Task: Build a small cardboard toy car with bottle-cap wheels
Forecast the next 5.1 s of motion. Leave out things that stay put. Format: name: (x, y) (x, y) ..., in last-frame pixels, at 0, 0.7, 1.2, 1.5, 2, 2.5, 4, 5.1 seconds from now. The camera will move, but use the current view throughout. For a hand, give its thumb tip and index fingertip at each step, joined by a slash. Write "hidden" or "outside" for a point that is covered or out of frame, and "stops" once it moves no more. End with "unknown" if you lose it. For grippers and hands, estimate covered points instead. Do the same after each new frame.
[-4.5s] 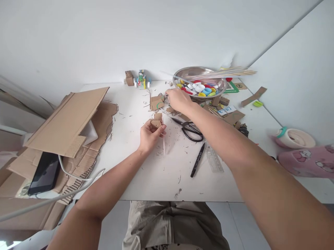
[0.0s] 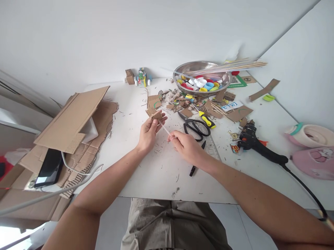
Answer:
small folded cardboard piece: (154, 114) (155, 115) (158, 119) (161, 120) (163, 123) (163, 125) (172, 129) (168, 130)
left hand: (157, 116)/(160, 114) (160, 121)/(166, 114) (167, 126)/(172, 119) (171, 131)/(177, 124) (152, 115)/(161, 109) (156, 121)/(162, 110) (170, 135)/(168, 118) (167, 136)/(166, 126)
right hand: (167, 136)/(167, 143) (166, 133)/(171, 140) (166, 129)/(172, 142) (167, 130)/(172, 141) (169, 129)/(178, 141) (168, 132)/(179, 142) (179, 129)/(181, 135) (170, 131)/(167, 120)

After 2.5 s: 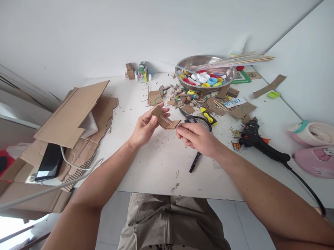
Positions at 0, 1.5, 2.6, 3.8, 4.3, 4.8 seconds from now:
small folded cardboard piece: (164, 120) (173, 124) (169, 126) stops
left hand: (157, 116)/(163, 105) (171, 130)/(169, 114) (168, 132)/(167, 122) (167, 132)/(164, 124) stops
right hand: (169, 127)/(180, 138) (180, 125)/(182, 131) (171, 127)/(168, 116) (177, 126)/(175, 128) stops

